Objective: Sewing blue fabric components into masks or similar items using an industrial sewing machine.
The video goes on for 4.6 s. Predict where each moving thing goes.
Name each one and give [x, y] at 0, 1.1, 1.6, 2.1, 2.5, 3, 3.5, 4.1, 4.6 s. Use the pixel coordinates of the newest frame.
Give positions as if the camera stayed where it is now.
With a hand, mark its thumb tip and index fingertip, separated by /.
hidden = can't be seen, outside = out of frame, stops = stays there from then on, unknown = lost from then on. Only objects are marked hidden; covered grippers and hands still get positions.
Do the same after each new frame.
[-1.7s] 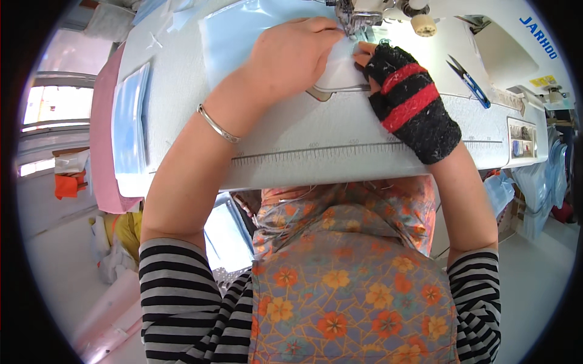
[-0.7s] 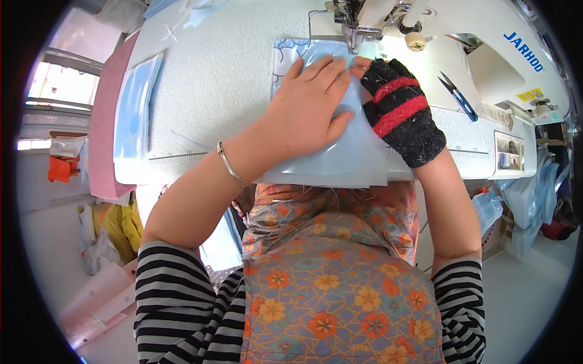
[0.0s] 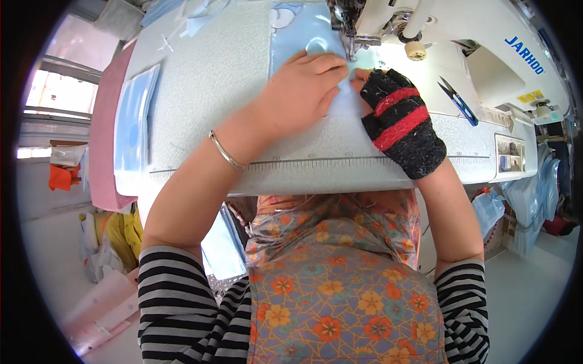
blue plastic pouch with cartoon print: [310, 64] [283, 65] [284, 38] [276, 32] [235, 200] [221, 256] stops
blue plastic pouch with circle print: [135, 120] [135, 120] [135, 120] [135, 120] [135, 120] [135, 120] [134, 108] [138, 104] [143, 110]
left hand: [331, 90]/[344, 70] [353, 119]/[352, 86] [340, 85]/[343, 68] [289, 54]/[293, 42] [254, 228]/[263, 205] [177, 172]/[159, 157] [137, 130]/[132, 135] [138, 126]/[136, 129] [144, 126]/[143, 129]
right hand: [367, 110]/[357, 86] [374, 100]/[360, 84] [372, 94]/[358, 80] [377, 90]/[364, 81] [380, 86]/[369, 80] [390, 82]/[378, 75] [362, 91]/[357, 89] [356, 90]/[353, 83] [379, 86]/[370, 80]

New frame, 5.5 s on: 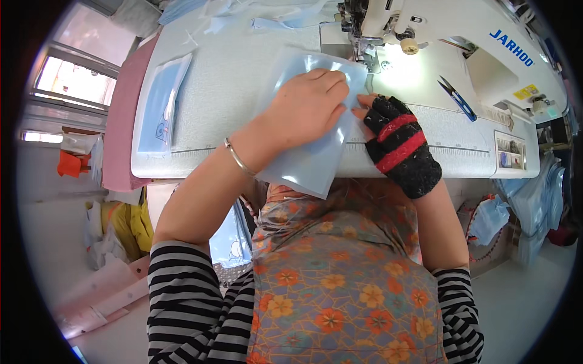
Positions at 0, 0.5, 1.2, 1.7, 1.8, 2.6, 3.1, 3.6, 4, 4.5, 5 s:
blue plastic pouch with circle print: [310, 123] [308, 125] [312, 126] [316, 128] [319, 124] [324, 108] [321, 65] [315, 37] [313, 33] [304, 92] [305, 94]
left hand: [346, 108]/[347, 94] [326, 88]/[326, 78] [302, 73]/[311, 58] [347, 102]/[352, 82] [352, 97]/[354, 79] [353, 118]/[356, 84] [341, 106]/[354, 92] [335, 75]/[351, 65] [334, 74]/[353, 63] [335, 82]/[344, 75] [345, 97]/[351, 76]
right hand: [373, 127]/[359, 112] [366, 130]/[350, 118] [360, 134]/[340, 119] [382, 111]/[365, 98] [383, 97]/[366, 83] [379, 105]/[366, 90] [380, 106]/[364, 88] [380, 99]/[365, 81] [380, 101]/[365, 82] [383, 98]/[368, 82] [380, 104]/[364, 87]

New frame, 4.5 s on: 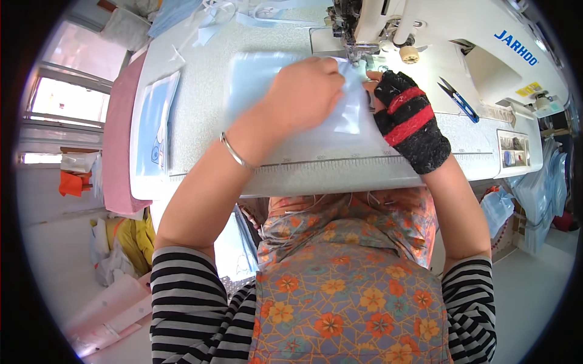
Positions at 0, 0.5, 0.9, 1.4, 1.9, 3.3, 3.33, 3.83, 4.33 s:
blue plastic pouch with circle print: [296, 105] [297, 108] [291, 80] [283, 56] [281, 56] [319, 89] [320, 86] [310, 57] [291, 64]
left hand: [328, 91]/[337, 82] [339, 106]/[345, 83] [332, 101]/[347, 86] [328, 76]/[342, 64] [324, 75]/[340, 64] [346, 116]/[351, 89] [346, 115]/[351, 89] [327, 86]/[345, 70] [337, 106]/[341, 82]
right hand: [379, 104]/[363, 89] [377, 111]/[359, 94] [380, 112]/[359, 91] [377, 107]/[357, 88] [376, 105]/[355, 86] [382, 110]/[360, 90] [381, 110]/[361, 90] [367, 106]/[355, 85] [368, 103]/[355, 85]

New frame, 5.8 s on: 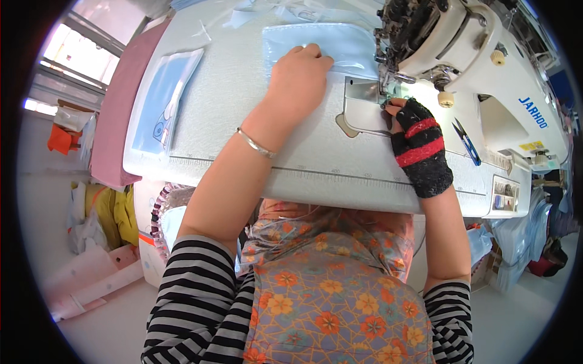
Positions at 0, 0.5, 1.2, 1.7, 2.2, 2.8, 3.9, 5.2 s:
blue plastic pouch with circle print: [321, 53] [153, 197] [221, 245] stops
blue plastic pouch with cartoon print: [166, 102] [166, 102] [170, 94] [176, 91] [313, 129] [326, 150] [333, 129] [334, 56]
left hand: [318, 76]/[326, 63] [176, 226]/[170, 202] [181, 109]/[175, 105] [170, 102]/[169, 100] [331, 150]/[338, 134] [363, 136]/[374, 119] [357, 125]/[368, 104] [355, 98]/[372, 90]
right hand: [397, 117]/[388, 110] [408, 108]/[397, 100] [408, 116]/[399, 108] [404, 116]/[394, 108] [398, 129]/[389, 118] [389, 155]/[380, 141] [393, 139]/[382, 127] [394, 133]/[380, 111]

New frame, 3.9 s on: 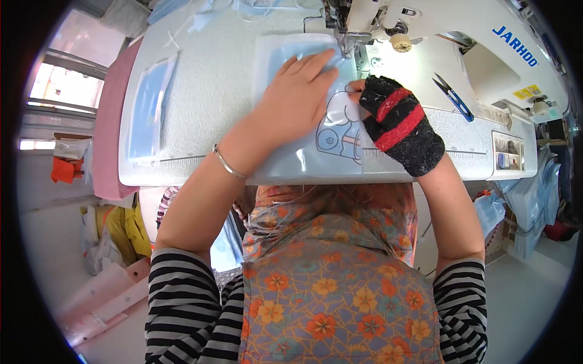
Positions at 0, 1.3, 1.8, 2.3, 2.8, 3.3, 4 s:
blue plastic pouch with cartoon print: [308, 107] [295, 36] [294, 31] [277, 47] [279, 93] [281, 81] [279, 50]
left hand: [327, 97]/[335, 74] [320, 71]/[337, 60] [321, 71]/[337, 60] [323, 79]/[331, 66] [331, 88]/[338, 67] [334, 95]/[341, 77] [321, 70]/[338, 58]
right hand: [369, 106]/[354, 95] [369, 100]/[348, 79] [369, 104]/[350, 79] [369, 92]/[357, 77] [367, 99]/[354, 84] [366, 98]/[352, 82] [366, 93]/[350, 76]

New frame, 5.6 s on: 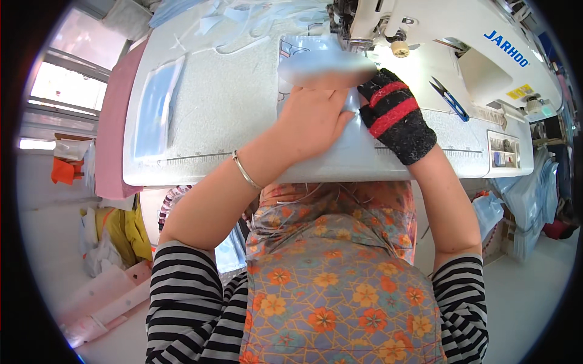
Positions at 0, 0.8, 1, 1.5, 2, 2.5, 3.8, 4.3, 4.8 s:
blue plastic pouch with cartoon print: [326, 107] [308, 49] [296, 55] [289, 66] [284, 41] [280, 40] [191, 223] [222, 244] [222, 244]
blue plastic pouch with circle print: [158, 109] [158, 109] [158, 109] [158, 109] [158, 109] [158, 109] [158, 109] [163, 102] [267, 123]
left hand: [347, 115]/[345, 81] [329, 83]/[339, 65] [334, 93]/[338, 70] [347, 115]/[346, 85] [335, 80]/[337, 64] [299, 63]/[308, 48] [204, 241]/[197, 219] [169, 126]/[162, 115] [281, 137]/[282, 122]
right hand: [367, 98]/[353, 82] [350, 108]/[349, 80] [354, 106]/[351, 79] [368, 98]/[355, 83] [366, 95]/[355, 82] [370, 95]/[359, 87] [378, 74]/[369, 70] [378, 81]/[369, 77] [369, 107]/[357, 92]

